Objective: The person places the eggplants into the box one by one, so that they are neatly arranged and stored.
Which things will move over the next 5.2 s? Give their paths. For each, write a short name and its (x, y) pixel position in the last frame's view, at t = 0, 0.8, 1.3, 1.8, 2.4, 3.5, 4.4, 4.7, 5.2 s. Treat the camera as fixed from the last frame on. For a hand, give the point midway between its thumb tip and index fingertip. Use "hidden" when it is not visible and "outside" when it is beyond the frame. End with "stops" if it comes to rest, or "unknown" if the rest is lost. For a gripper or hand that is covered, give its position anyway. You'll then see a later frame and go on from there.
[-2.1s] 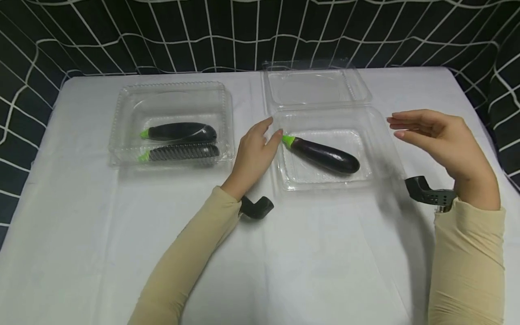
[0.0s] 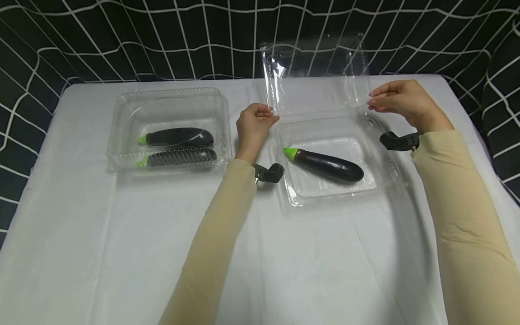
clear plastic clamshell box: (327, 125) (328, 114) (328, 115) (326, 117) (318, 115) (313, 109) (317, 118) (318, 124) (319, 130)
left hand: (284, 118) (280, 112) (276, 96) (274, 93) (268, 86) (265, 89) (266, 90) (268, 106) (271, 132)
right hand: (370, 105) (371, 106) (369, 107) (370, 107) (365, 100) (406, 55) (412, 86) (412, 102) (409, 123)

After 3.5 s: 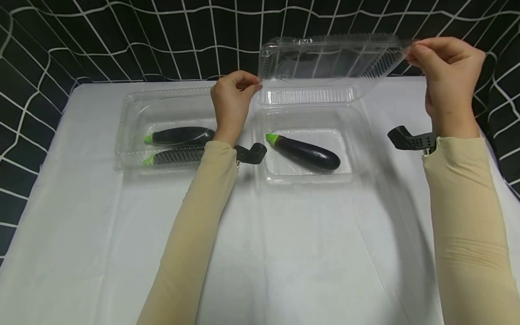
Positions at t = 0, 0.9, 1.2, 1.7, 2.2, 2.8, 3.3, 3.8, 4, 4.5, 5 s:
clear plastic clamshell box: (318, 110) (322, 119) (324, 124) (324, 130) (326, 133) (324, 136) stops
left hand: (271, 90) (273, 90) (274, 106) (277, 132) (279, 149) (278, 168) (277, 174) (274, 174) (273, 176) (280, 179) (281, 181)
right hand: (412, 56) (418, 87) (417, 103) (415, 124) (411, 140) (401, 158) (393, 166) (386, 168) stops

